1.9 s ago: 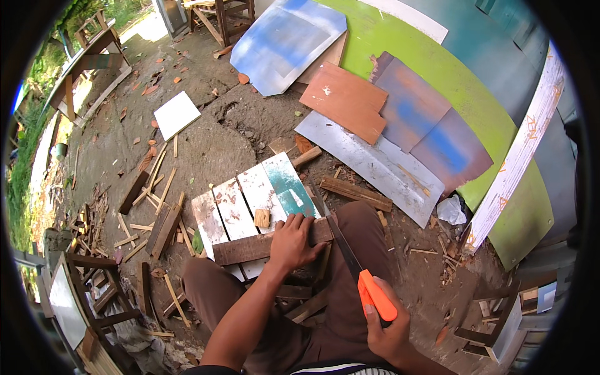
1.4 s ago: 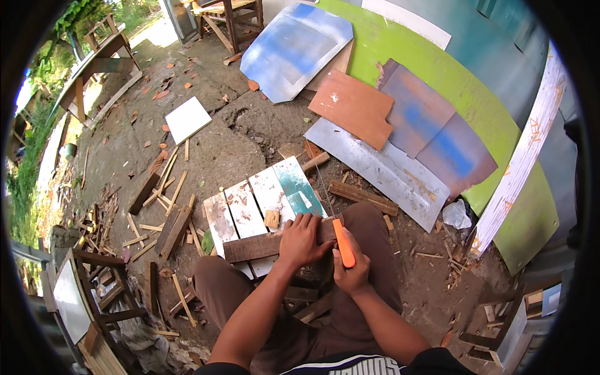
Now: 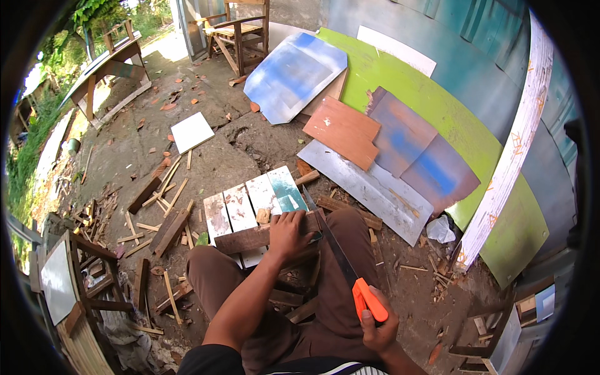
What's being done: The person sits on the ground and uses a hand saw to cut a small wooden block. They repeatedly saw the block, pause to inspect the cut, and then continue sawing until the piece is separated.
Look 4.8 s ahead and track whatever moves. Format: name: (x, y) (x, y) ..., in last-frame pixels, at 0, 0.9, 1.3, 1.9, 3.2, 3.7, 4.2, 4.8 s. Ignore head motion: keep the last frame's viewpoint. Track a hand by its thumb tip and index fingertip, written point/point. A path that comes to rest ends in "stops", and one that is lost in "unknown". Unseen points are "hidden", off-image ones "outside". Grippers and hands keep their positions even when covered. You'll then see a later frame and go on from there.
hand saw with orange handle: (344, 265) (356, 274) (329, 225) (340, 252) (342, 244) (363, 238) (350, 169) (367, 223)
left hand: (311, 234)/(302, 212) (319, 243)/(310, 221) (319, 241)/(310, 218) (320, 237)/(308, 217) (307, 235)/(295, 214) (306, 236)/(299, 219) (302, 238)/(291, 223) (294, 226)/(283, 216)
right hand: (362, 311)/(370, 289) (367, 279)/(372, 260) (328, 239)/(337, 218) (346, 284)/(357, 262) (360, 291)/(368, 268) (381, 293)/(386, 267) (358, 178)/(360, 170) (341, 234)/(344, 229)

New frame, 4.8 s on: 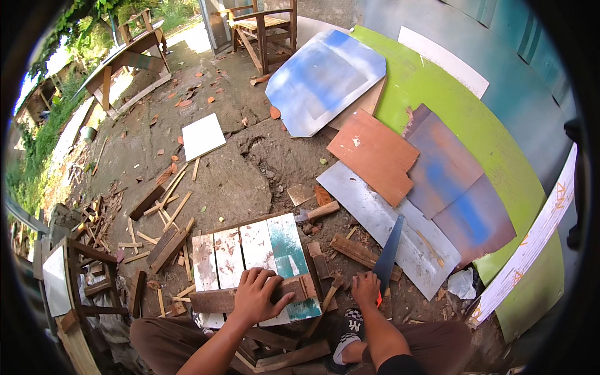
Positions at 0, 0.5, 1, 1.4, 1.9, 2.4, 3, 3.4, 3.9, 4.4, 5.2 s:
long dark brown wooden block: (253, 296) (254, 297) (252, 297) (252, 293) (207, 285) (199, 291) (203, 283) (205, 295) (188, 322) (181, 324) (203, 283)
machete with wooden handle: (305, 216) (305, 216) (298, 220) (319, 172) hidden hidden hidden hidden hidden hidden hidden
left hand: (291, 292)/(280, 278) (291, 300)/(277, 281) (291, 297)/(278, 278) (300, 301)/(288, 273) (230, 287)/(189, 264) (225, 282)/(173, 277) (232, 282)/(182, 278) (223, 300)/(180, 286) unknown
right hand: (353, 280)/(358, 274) (317, 231)/(315, 203) (329, 238)/(321, 216) (356, 195)/(361, 167) (293, 319)/(306, 246) (250, 332)/(197, 319) (274, 322)/(210, 313) (274, 326)/(217, 312) (269, 327)/(217, 310) (257, 330)/(202, 320) (248, 333)/(228, 283)

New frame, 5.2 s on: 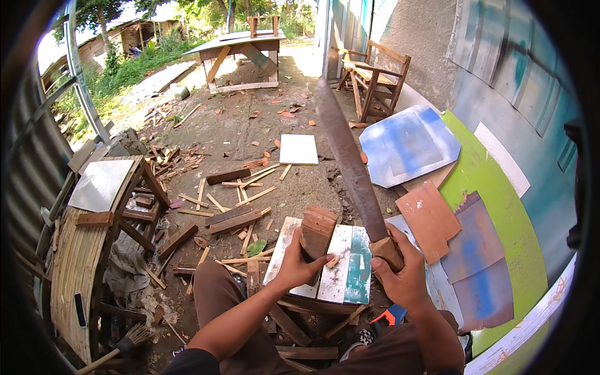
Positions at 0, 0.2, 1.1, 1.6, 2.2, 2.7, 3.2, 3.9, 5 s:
long dark brown wooden block: (316, 239) (319, 239) (340, 248) (343, 248) (344, 248) (342, 249) (324, 258) (322, 258) (320, 248)
machete with wooden handle: (358, 183) (373, 188) (328, 232) (336, 227) (337, 227) (335, 227) (326, 228) (318, 233) (339, 248)
left hand: (334, 255)/(313, 226) (334, 258)/(314, 228) (348, 269)/(333, 233) (349, 268)/(336, 233) (349, 268)/(336, 233) (345, 268)/(330, 232) (325, 106)/(289, 30) (281, 241)/(264, 208) (327, 265)/(314, 236)
right hand: (370, 260)/(385, 220) (375, 261)/(394, 219) (382, 266)/(362, 240) (393, 261)/(365, 236) (391, 261)/(367, 236) (388, 262)/(365, 238) (384, 268)/(356, 242) (375, 270)/(350, 244) (331, 298)/(343, 267)

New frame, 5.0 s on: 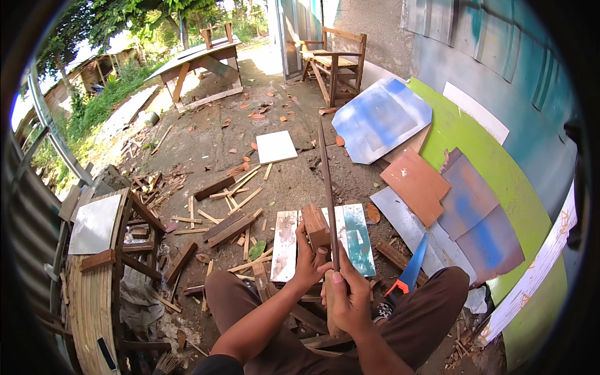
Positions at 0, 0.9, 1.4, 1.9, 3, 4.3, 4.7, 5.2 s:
long dark brown wooden block: (316, 232) (312, 234) (308, 241) (311, 243) (308, 243) (317, 250) (315, 249) (314, 254)
machete with wooden handle: (332, 225) (324, 228) (314, 232) (325, 247) (343, 233) (314, 249) (309, 248) (308, 251)
left hand: (326, 246)/(307, 223) (320, 246)/(306, 225) (270, 169)/(254, 98) (376, 191)/(377, 138) (295, 241)/(285, 214) (294, 256)/(286, 228) (291, 252)/(283, 229) (267, 149)/(253, 35)
right hand: (336, 274)/(340, 242) (331, 267)/(327, 240) (322, 273)/(325, 241) (330, 274)/(351, 236) (354, 278)/(357, 245) (324, 295)/(339, 259) (325, 292)/(338, 260) (327, 296)/(337, 266)

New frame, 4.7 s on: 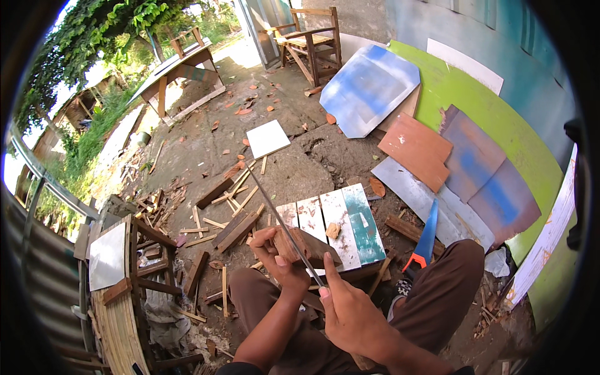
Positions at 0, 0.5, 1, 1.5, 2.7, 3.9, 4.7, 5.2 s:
long dark brown wooden block: (306, 248) (305, 254) (297, 270) (298, 267) (314, 225) (316, 253) stops
machete with wooden handle: (298, 248) (297, 252) (294, 273) (292, 253) (425, 175) (368, 246) (364, 246) (359, 254)
left hand: (277, 258)/(271, 231) (168, 187)/(158, 53) (304, 217)/(286, 118) (310, 280)/(262, 258) (328, 226)/(309, 208) (354, 254)/(344, 230) stops
right hand: (321, 293)/(332, 256) (324, 298)/(333, 262) (321, 312)/(327, 274) (327, 296)/(330, 258) (406, 224)/(401, 197) (375, 263)/(374, 239) (369, 267)/(368, 241) (357, 271)/(357, 247)

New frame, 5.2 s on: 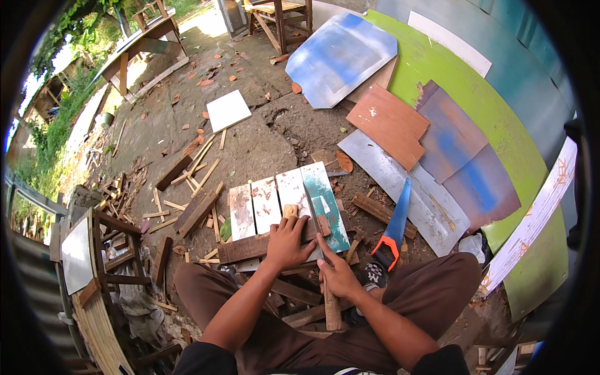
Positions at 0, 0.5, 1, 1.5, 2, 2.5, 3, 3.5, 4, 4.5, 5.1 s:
long dark brown wooden block: (274, 242) (274, 243) (275, 241) (276, 241) (277, 242) (276, 240) (263, 233) (240, 214) (248, 214) (248, 221) (258, 218)
machete with wooden handle: (321, 244) (328, 253) (319, 234) (319, 239) (321, 249) (357, 227) (369, 221) (340, 217) (344, 158) (191, 214) (202, 228)
left hand: (315, 241)/(306, 217) (315, 227)/(305, 220) (316, 230)/(301, 222) (304, 221)/(301, 223) (314, 230)/(304, 225) (318, 234)/(309, 218) (306, 230)/(296, 205) (265, 215)/(224, 200) (275, 226)/(221, 187) (278, 234)/(218, 197) (276, 229)/(243, 198)
right hand: (319, 263)/(319, 236) (327, 259)/(324, 239) (321, 262)/(320, 236) (321, 267)/(319, 243) (326, 266)/(322, 246) (346, 243)/(360, 220) (353, 241)/(364, 212) (335, 263)/(330, 237) (336, 217)/(323, 194) (265, 242)/(203, 221) (276, 226)/(212, 234)

